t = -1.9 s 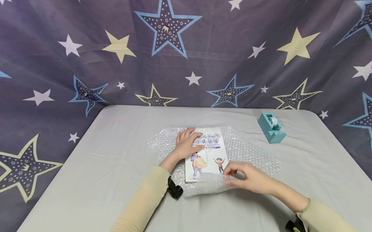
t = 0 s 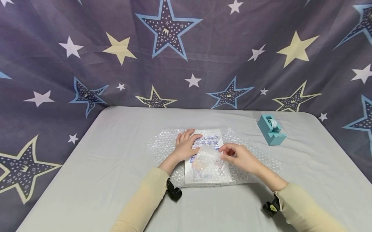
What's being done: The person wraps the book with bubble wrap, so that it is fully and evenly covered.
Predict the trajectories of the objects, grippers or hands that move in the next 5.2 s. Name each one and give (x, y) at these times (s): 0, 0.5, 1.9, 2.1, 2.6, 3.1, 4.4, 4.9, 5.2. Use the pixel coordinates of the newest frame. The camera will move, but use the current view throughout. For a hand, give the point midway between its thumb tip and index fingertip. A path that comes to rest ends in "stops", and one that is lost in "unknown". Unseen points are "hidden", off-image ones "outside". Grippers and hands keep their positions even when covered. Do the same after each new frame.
right hand: (216, 155) (216, 154) (216, 151) (215, 151) (217, 150) (217, 150) (232, 167) (241, 172) (246, 174)

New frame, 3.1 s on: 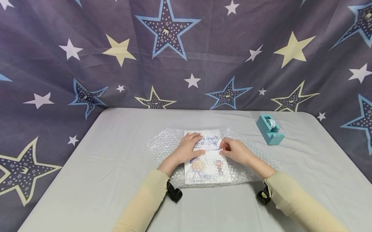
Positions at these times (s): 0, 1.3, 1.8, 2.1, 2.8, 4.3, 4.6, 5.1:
right hand: (216, 150) (232, 166) (241, 171) (245, 173) (255, 168) (266, 159) (265, 157) (260, 151)

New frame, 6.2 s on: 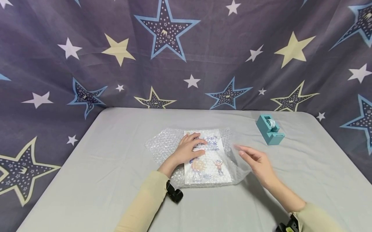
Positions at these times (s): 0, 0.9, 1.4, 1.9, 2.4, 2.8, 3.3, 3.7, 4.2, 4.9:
clear bubble wrap sheet: (203, 157) (195, 157) stops
right hand: (233, 149) (206, 158) (198, 165) (194, 168) (192, 172) (194, 171) (203, 155) (206, 153) (205, 156) (203, 156)

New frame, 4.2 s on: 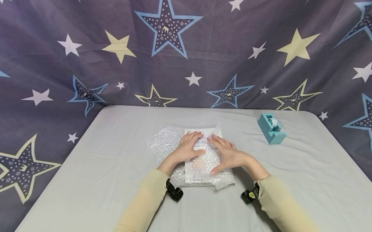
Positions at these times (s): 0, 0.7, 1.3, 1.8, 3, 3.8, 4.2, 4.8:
left hand: (200, 143) (200, 142) (191, 137) (164, 131) (153, 130) (168, 132) (176, 133) (189, 141)

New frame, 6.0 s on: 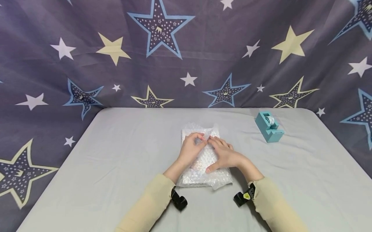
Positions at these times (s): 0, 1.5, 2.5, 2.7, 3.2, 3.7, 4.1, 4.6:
right hand: (202, 153) (207, 147) (207, 149) (208, 150) (210, 150) (217, 153) (226, 151) (251, 138)

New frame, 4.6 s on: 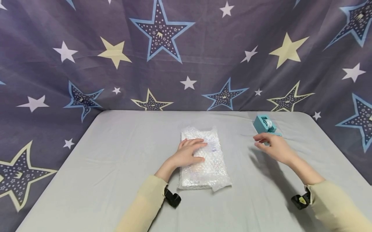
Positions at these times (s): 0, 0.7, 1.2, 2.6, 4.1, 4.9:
right hand: (249, 140) (269, 133) (270, 132) (267, 132) (270, 133) (267, 137)

